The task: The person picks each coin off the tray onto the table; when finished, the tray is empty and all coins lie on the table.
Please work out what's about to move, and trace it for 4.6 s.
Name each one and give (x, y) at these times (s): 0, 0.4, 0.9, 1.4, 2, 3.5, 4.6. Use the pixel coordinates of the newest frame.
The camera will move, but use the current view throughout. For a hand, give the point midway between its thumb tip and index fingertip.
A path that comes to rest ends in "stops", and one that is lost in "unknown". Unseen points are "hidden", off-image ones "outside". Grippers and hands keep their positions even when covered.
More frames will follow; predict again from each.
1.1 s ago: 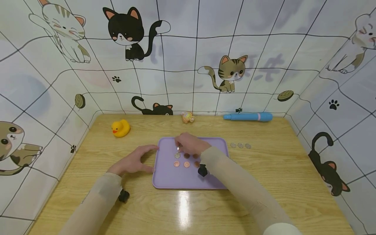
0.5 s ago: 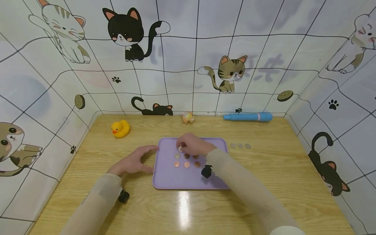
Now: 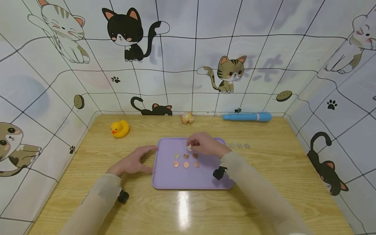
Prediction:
silver coin: (189, 148) (205, 147) (228, 143) (244, 144) (258, 146) (255, 147) (254, 147)
right hand: (191, 148) (208, 146) (230, 142) (248, 142) (259, 145) (256, 146) (209, 149)

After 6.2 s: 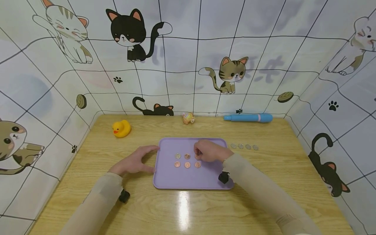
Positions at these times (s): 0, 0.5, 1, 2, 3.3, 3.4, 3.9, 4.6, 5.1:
copper coin: (196, 156) (197, 156) (197, 156) (203, 154) (237, 152) stops
right hand: (199, 157) (200, 157) (199, 156) (204, 154) (239, 152) (239, 153) (239, 153) (239, 151) (239, 138)

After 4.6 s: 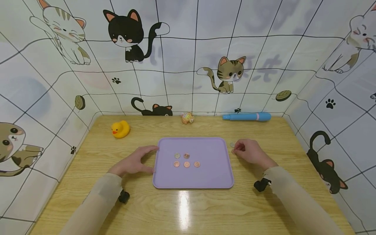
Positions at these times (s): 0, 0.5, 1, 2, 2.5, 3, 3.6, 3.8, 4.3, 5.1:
right hand: (237, 150) (237, 137) (214, 147) (190, 155) (187, 157) (189, 157) stops

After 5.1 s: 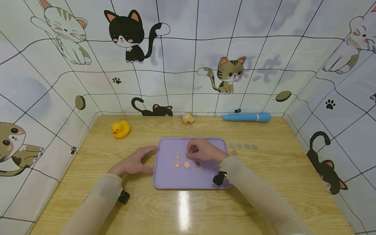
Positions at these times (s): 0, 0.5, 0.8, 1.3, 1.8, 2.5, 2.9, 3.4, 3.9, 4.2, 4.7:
tarnished copper coin: (188, 155) (195, 156) (207, 152) (230, 149) (241, 150) stops
right hand: (191, 156) (198, 155) (208, 153) (233, 147) (243, 150) (245, 151) (244, 152) (244, 152) (244, 146) (230, 146) (198, 154)

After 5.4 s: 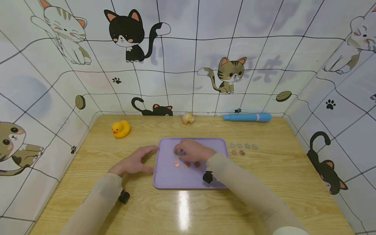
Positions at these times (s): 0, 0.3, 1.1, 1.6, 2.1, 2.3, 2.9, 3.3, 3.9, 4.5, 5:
silver coin: (177, 155) (178, 156) (178, 157) (177, 156) (177, 156) (178, 155) (183, 155) (195, 152) (223, 147) (247, 149) (250, 153)
right hand: (179, 156) (179, 157) (181, 157) (181, 157) (180, 157) (180, 156) (185, 154) (196, 152) (226, 147) (249, 148) (254, 151)

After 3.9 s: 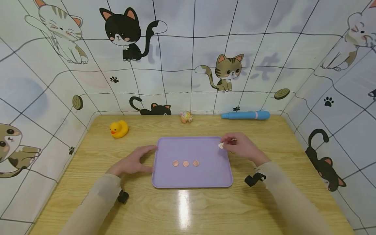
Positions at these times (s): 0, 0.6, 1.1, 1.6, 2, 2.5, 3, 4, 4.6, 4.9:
silver coin: (222, 146) (245, 147) (249, 151) stops
right hand: (224, 145) (247, 146) (252, 149) (252, 149) (250, 151) (250, 151) (248, 138) (197, 158) (189, 162) (197, 164)

